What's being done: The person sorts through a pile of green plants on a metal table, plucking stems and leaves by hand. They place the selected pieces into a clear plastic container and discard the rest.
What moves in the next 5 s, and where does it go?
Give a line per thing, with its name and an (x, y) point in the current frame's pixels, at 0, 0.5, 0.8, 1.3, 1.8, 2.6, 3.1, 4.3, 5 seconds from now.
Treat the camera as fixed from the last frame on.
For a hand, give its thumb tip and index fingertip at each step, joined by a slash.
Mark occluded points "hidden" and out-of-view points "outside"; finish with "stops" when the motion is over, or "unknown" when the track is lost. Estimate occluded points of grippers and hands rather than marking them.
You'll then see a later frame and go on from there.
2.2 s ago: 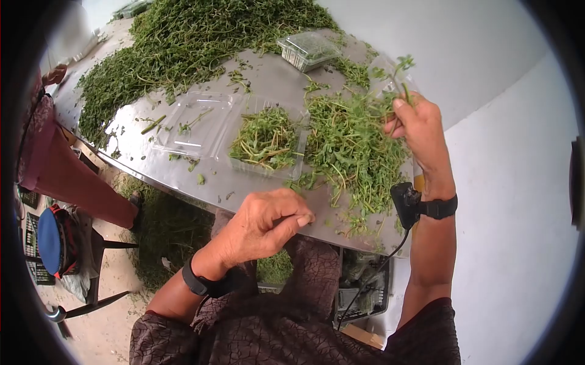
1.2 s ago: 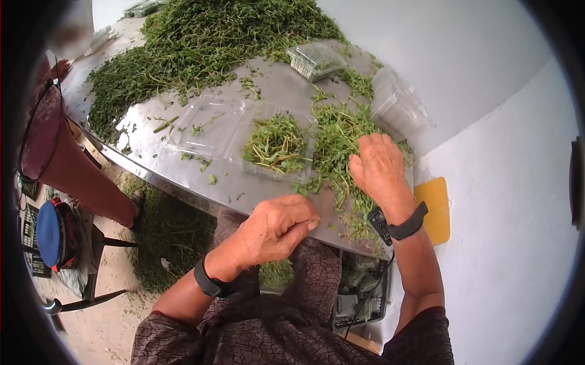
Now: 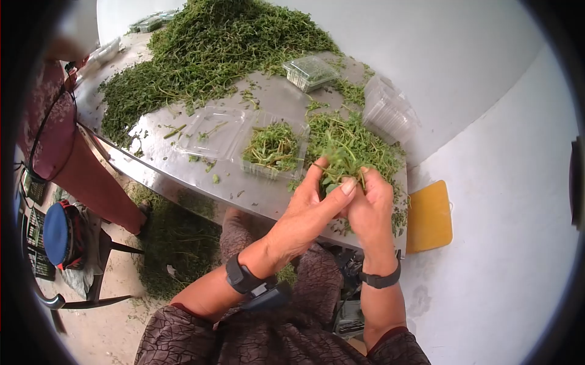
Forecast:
bunch of green leafy stems: (343, 169) (317, 176) (300, 188) (255, 173) (226, 172) (204, 160) (199, 167) (252, 269) (256, 284)
open clear plastic clamshell container: (271, 148) (271, 148) (271, 148) (271, 148) (268, 145) (263, 158) (266, 165) (270, 168) (270, 168)
small green sprig: hidden hidden hidden hidden hidden hidden hidden (296, 286) (334, 283)
left hand: (352, 183)/(340, 163) (326, 178)/(327, 178) (311, 181)/(312, 181) (260, 170)/(264, 166) (226, 173)/(231, 165) (197, 165)/(206, 151) (195, 165)/(200, 154) (252, 262)/(259, 248) (253, 285)/(267, 276)
right hand: (349, 177)/(342, 179) (328, 217)/(335, 193) (343, 218)/(348, 204) (317, 190)/(321, 172) (287, 188)/(290, 163) (303, 191)/(301, 167) (289, 196)/(292, 190) (275, 288)/(275, 271) (312, 281)/(315, 273)

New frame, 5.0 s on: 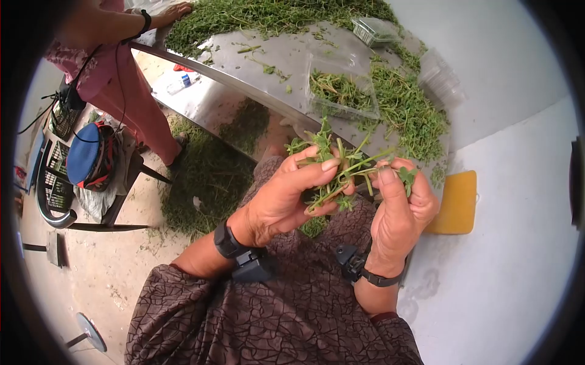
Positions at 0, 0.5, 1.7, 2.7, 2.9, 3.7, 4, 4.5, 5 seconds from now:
bunch of green leafy stems: (331, 167) (317, 163) (304, 157) (286, 124) (298, 132) (298, 165) (293, 166) (284, 155) (277, 131)
small green sprig: (403, 176) (402, 171) (353, 176) hidden hidden hidden hidden hidden hidden
small green sprig: hidden hidden hidden hidden hidden hidden hidden (387, 137) (368, 84)
left hand: (332, 162)/(344, 158) (312, 160)/(327, 161) (300, 160)/(314, 154) (281, 128)/(292, 122) (294, 134)/(304, 131) (303, 168)/(313, 161) (301, 181)/(308, 158) (291, 165)/(301, 160) (283, 138)/(288, 142)
right hand: (384, 172)/(387, 165) (385, 170)/(384, 162) (356, 182)/(354, 169) (393, 84)/(393, 73) (370, 126)/(371, 108) (334, 181)/(331, 170) (343, 184)/(338, 174) (399, 152)/(399, 141) (376, 92)/(379, 79)

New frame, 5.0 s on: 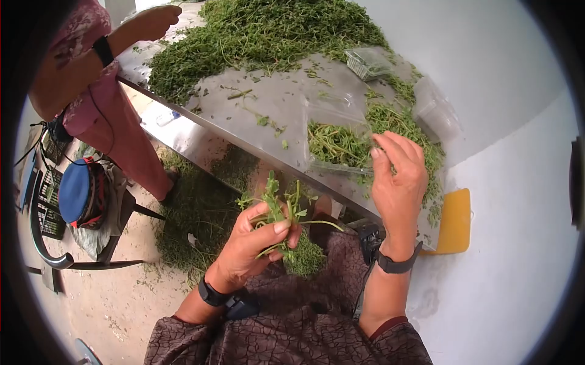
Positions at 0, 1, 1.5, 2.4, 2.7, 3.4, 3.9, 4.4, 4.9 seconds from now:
bunch of green leafy stems: (279, 210) (307, 250) (276, 248) (294, 242) (310, 257) (297, 251) (294, 220) (291, 225) (311, 245)
small green sprig: hidden (336, 252) (367, 210) hidden hidden hidden hidden hidden hidden
small green sprig: hidden hidden hidden hidden (331, 258) (380, 220) hidden hidden hidden
left hand: (286, 221)/(290, 219) (313, 261)/(320, 253) (274, 262)/(285, 255) (295, 253)/(302, 250) (314, 273)/(320, 270) (298, 262)/(306, 256) (300, 233)/(308, 229) (304, 237)/(313, 232) (325, 262)/(327, 259)
right hand: (379, 152)/(382, 138) (354, 254)/(355, 252) (401, 222)/(401, 219) (347, 224)/(348, 201) (338, 257)/(337, 240) (400, 215)/(396, 215) (361, 145)/(361, 127) (343, 202)/(343, 182) (325, 234)/(326, 233)

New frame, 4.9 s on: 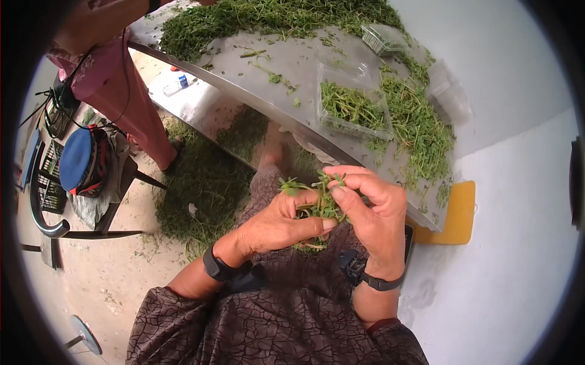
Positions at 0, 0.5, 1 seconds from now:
bunch of green leafy stems: (320, 203) (331, 211) (321, 212)
long-stemmed green sprig: (329, 182) (346, 181) (388, 182)
right hand: (337, 191)/(338, 190) (369, 178)/(363, 174) (416, 179)/(403, 179)

